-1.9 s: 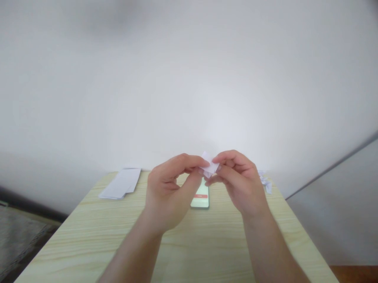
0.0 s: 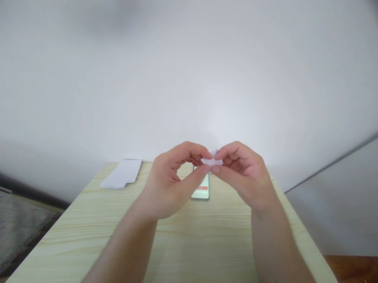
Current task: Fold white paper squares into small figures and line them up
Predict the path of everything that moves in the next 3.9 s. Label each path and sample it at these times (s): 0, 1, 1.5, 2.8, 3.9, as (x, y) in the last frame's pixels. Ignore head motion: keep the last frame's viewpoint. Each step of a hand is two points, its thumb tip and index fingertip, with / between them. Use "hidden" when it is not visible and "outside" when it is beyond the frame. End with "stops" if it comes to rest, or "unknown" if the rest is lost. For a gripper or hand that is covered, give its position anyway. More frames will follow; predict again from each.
left hand: (209, 168)/(211, 159) (204, 169)/(219, 164) (208, 163)/(215, 160) (205, 162)/(206, 167) (211, 167)/(208, 170)
right hand: (213, 167)/(218, 159) (220, 159)/(222, 156) (217, 158)/(218, 161) (215, 162)/(215, 156) (218, 162)/(218, 163)

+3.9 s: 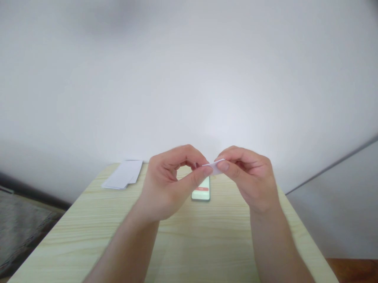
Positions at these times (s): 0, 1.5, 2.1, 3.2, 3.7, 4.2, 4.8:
small folded white paper: (214, 166) (207, 166) (213, 164) (212, 171) (210, 171) (209, 173) (212, 175)
left hand: (212, 168)/(209, 171) (206, 155)/(187, 180) (211, 164)/(210, 159) (212, 163)/(210, 163) (212, 162)/(208, 163) (212, 163)/(208, 165) (214, 165)/(212, 168)

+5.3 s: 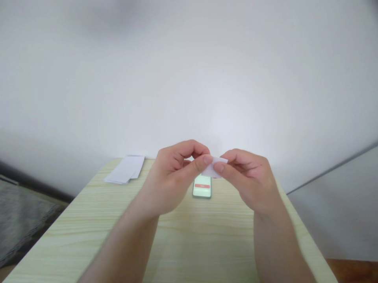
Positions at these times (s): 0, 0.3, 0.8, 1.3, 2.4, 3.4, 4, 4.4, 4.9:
small folded white paper: (214, 167) (217, 158) (215, 155) (215, 162) (215, 157) (214, 160) (217, 162) (216, 162) (214, 165)
left hand: (214, 157)/(213, 165) (214, 161)/(211, 172) (210, 158)/(204, 171) (211, 159)/(204, 174) (208, 155)/(208, 167) (211, 168)/(207, 161) (210, 165)/(204, 160) (211, 167)/(205, 164) (212, 164)/(209, 152)
right hand: (216, 167)/(216, 170) (220, 158)/(222, 167) (217, 162)/(214, 172) (216, 160)/(215, 165) (213, 164)/(217, 153) (224, 160)/(224, 155) (228, 165)/(229, 161) (225, 168)/(229, 164) (222, 165)/(226, 164)

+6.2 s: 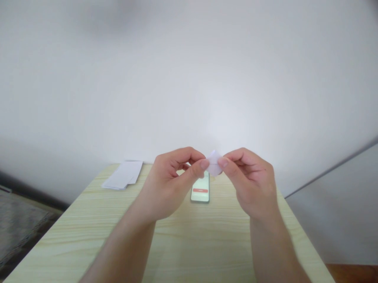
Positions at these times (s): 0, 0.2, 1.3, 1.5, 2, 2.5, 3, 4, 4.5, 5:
left hand: (209, 163)/(209, 171) (209, 163)/(209, 170) (210, 167)/(208, 169) (210, 169)/(209, 175) (208, 163)/(206, 167) (204, 160)/(204, 162) (205, 158)/(203, 159) (205, 164)/(206, 168) (211, 173)/(213, 166) (208, 167)/(207, 158)
right hand: (221, 160)/(220, 165) (221, 161)/(220, 165) (224, 161)/(223, 165) (220, 166)/(219, 168) (216, 164)/(213, 164) (212, 165)/(212, 166) (211, 168)/(211, 171) (210, 165)/(210, 164) (223, 167)/(222, 163) (219, 165)/(222, 160)

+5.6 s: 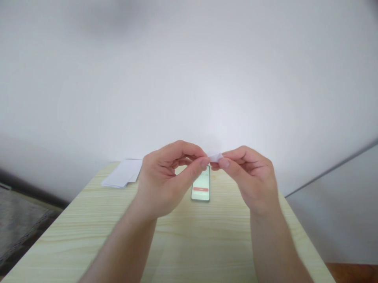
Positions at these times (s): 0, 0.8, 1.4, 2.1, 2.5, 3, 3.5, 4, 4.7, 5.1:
small folded white paper: (214, 158) (213, 157) (217, 161) (212, 158) (208, 156) (207, 156) (211, 168) (208, 162) (209, 164) (213, 162)
left hand: (210, 164)/(208, 160) (209, 165)/(200, 158) (210, 163)/(211, 167) (206, 158)/(205, 168) (201, 155)/(201, 163) (202, 156)/(201, 164) (210, 164)/(209, 170) (204, 156)/(205, 166) (203, 157)/(206, 168) (210, 157)/(210, 166)
right hand: (221, 162)/(222, 161) (218, 163)/(222, 153) (217, 163)/(218, 169) (216, 163)/(212, 169) (217, 160)/(214, 166) (219, 157)/(216, 161) (219, 162)/(220, 169) (213, 166)/(213, 167) (214, 169)/(215, 166) (215, 163)/(215, 160)

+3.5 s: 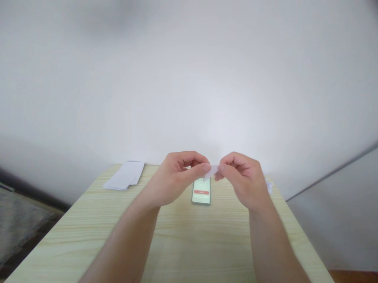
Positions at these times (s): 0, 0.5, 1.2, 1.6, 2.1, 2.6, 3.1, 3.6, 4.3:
small folded white paper: (211, 171) (208, 165) (209, 167) (214, 165) (214, 163) (211, 163) (212, 163) (212, 166) (208, 170)
left hand: (210, 167)/(210, 173) (205, 159)/(206, 169) (204, 161)/(207, 171) (211, 160)/(211, 169) (212, 159)/(209, 169) (209, 161)/(210, 168) (210, 163)/(208, 166) (209, 163)/(208, 167) (204, 173)/(207, 177)
right hand: (219, 165)/(220, 172) (213, 169)/(213, 169) (214, 172)/(216, 169) (215, 166)/(216, 163) (219, 164)/(216, 161) (213, 168)/(214, 162) (211, 167)/(212, 168) (210, 170)/(209, 171) (212, 173)/(208, 172)

